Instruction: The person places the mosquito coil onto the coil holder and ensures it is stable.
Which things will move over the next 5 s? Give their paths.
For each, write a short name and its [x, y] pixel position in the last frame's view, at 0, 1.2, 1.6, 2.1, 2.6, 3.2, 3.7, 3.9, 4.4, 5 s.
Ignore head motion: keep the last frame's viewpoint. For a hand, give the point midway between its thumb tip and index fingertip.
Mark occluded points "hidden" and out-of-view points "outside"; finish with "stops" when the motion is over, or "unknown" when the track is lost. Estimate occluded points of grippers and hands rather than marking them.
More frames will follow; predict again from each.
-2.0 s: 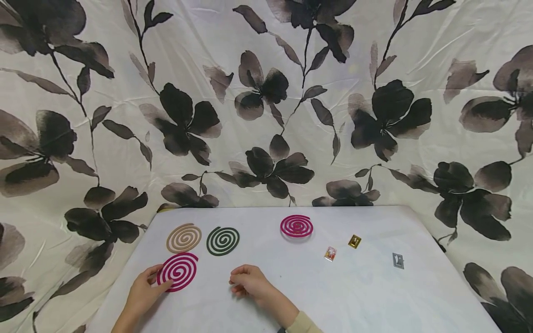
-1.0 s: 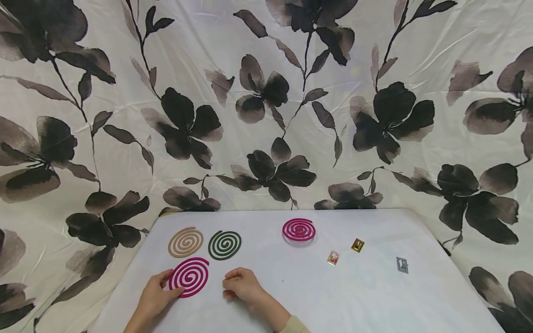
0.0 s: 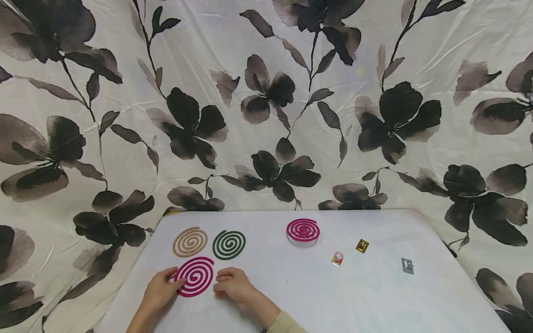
magenta mosquito coil: [194, 277] [194, 277] [192, 278] [207, 269] [222, 267] [236, 267] [252, 266] [256, 267] [265, 265] [274, 268]
left hand: [175, 271] [174, 271] [173, 271] [186, 262] [201, 259] [217, 261] [232, 261] [237, 260] [248, 259] [257, 260]
right hand: [208, 278] [204, 276] [204, 273] [214, 262] [227, 258] [240, 260] [251, 260] [256, 260] [265, 259] [273, 263]

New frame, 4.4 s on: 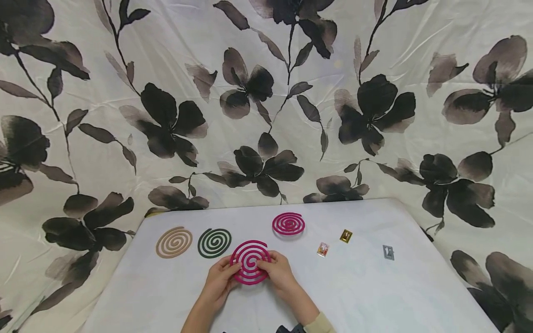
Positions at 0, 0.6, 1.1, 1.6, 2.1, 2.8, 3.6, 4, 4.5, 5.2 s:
magenta mosquito coil: [251, 262] [260, 264] [268, 262] [277, 261] [286, 260] [298, 256] [309, 249] [312, 246] [318, 241] [323, 239]
left hand: [233, 257] [242, 257] [251, 255] [260, 253] [270, 251] [282, 246] [294, 240] [296, 237] [303, 232] [308, 231]
right hand: [251, 256] [258, 259] [265, 258] [274, 256] [284, 256] [295, 251] [306, 245] [308, 241] [314, 238] [319, 236]

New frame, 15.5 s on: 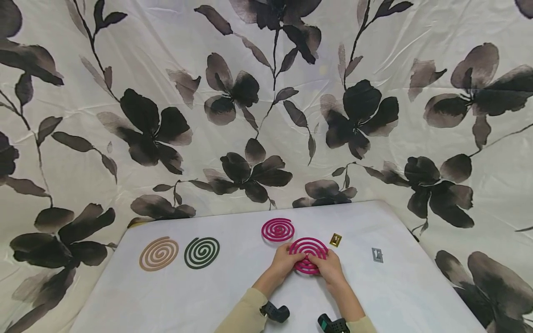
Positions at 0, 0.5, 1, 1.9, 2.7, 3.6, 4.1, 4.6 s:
left hand: [293, 249] [291, 249] [290, 249] [282, 253] [269, 264] [234, 268] [210, 263] [195, 259]
right hand: [307, 251] [304, 251] [304, 252] [309, 260] [308, 261] [275, 266] [258, 270] [252, 268]

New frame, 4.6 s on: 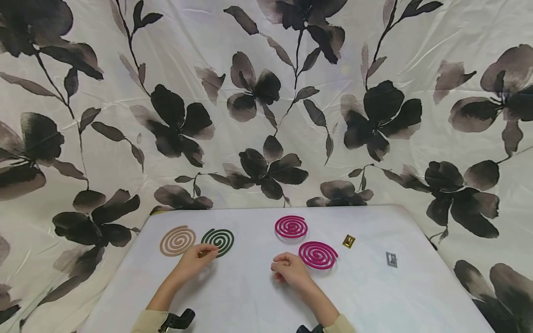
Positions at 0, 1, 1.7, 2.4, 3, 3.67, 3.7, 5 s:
green mosquito coil: [217, 242] [217, 242] [219, 245] [222, 249] [222, 249] [222, 250] [222, 250] [231, 250]
right hand: [265, 261] [253, 258] [248, 261] [245, 258] [238, 253] [232, 248] [232, 248] [236, 245]

